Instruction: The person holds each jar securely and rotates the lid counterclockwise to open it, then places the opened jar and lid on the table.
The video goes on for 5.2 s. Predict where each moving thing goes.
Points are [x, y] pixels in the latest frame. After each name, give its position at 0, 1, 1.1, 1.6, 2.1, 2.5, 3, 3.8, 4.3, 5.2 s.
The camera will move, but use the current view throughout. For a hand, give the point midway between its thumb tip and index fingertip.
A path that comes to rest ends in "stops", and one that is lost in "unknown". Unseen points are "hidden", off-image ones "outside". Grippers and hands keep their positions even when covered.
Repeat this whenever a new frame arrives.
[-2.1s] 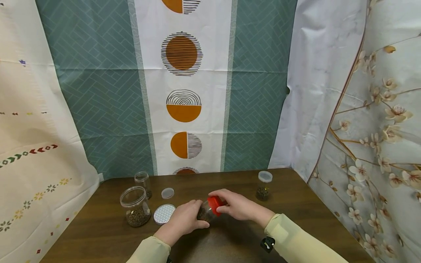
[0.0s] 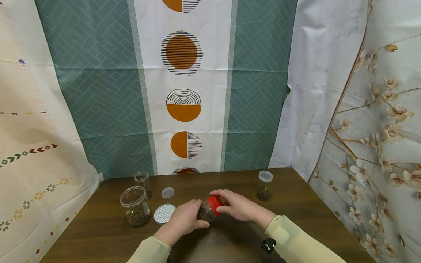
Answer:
small clear jar of brown seeds: [206, 211] [206, 211] [206, 211] [207, 210] [206, 211] [206, 211] [207, 210] [205, 207] [202, 202] [199, 189]
red screw lid: [215, 205] [216, 205] [215, 205] [216, 204] [215, 205] [215, 204] [216, 203] [223, 194] [222, 192] [219, 189]
left hand: [204, 217] [204, 219] [204, 219] [204, 219] [203, 218] [203, 218] [203, 218] [202, 212] [198, 208] [197, 195]
right hand: [211, 203] [210, 197] [210, 198] [210, 200] [210, 202] [210, 203] [212, 200] [219, 192] [219, 190] [216, 188]

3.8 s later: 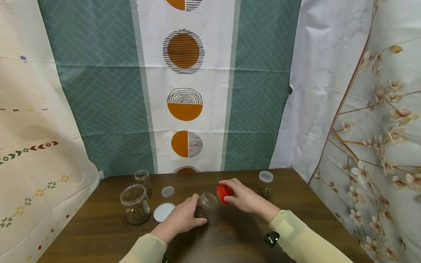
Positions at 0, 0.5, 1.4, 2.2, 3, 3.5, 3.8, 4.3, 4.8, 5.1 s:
small clear jar of brown seeds: [205, 206] [201, 201] [199, 188] [196, 185] stops
red screw lid: [224, 194] [222, 191] [219, 188] [216, 188] stops
left hand: [202, 211] [198, 207] [197, 194] [195, 188] [195, 188] stops
right hand: [220, 192] [219, 190] [216, 187] [214, 188] [214, 190] [213, 191] [213, 190] stops

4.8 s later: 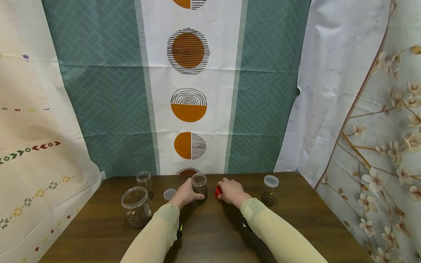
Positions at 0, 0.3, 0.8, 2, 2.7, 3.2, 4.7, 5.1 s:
slim clear jar of dried herbs: [269, 194] [269, 194] [269, 194] [269, 194] [269, 194] [267, 196] [262, 198] [255, 200]
translucent white screw lid: [271, 180] [271, 180] [271, 180] [271, 180] [269, 180] [268, 180] [263, 181] [256, 184]
left hand: [198, 191] [196, 188] [193, 182] [211, 197] [222, 204] [227, 206] unknown
right hand: [216, 193] [215, 191] [219, 190] [244, 196] [260, 191] [267, 190] [261, 195] [255, 199]

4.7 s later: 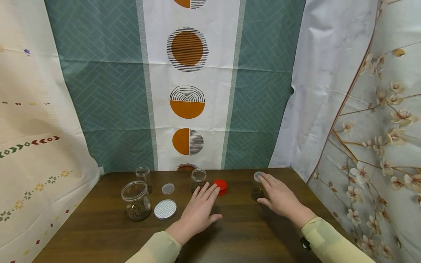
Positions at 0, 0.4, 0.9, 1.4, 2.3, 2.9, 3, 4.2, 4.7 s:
slim clear jar of dried herbs: [258, 191] [251, 193] [242, 197] [232, 200] [214, 205] [209, 207] [209, 207] stops
translucent white screw lid: [259, 176] [252, 178] [242, 181] [232, 185] [213, 189] [208, 190] [206, 191] [205, 192] [209, 193]
right hand: [257, 189] [251, 192] [242, 195] [233, 198] [214, 202] [207, 204] [206, 205] [207, 206] [211, 207]

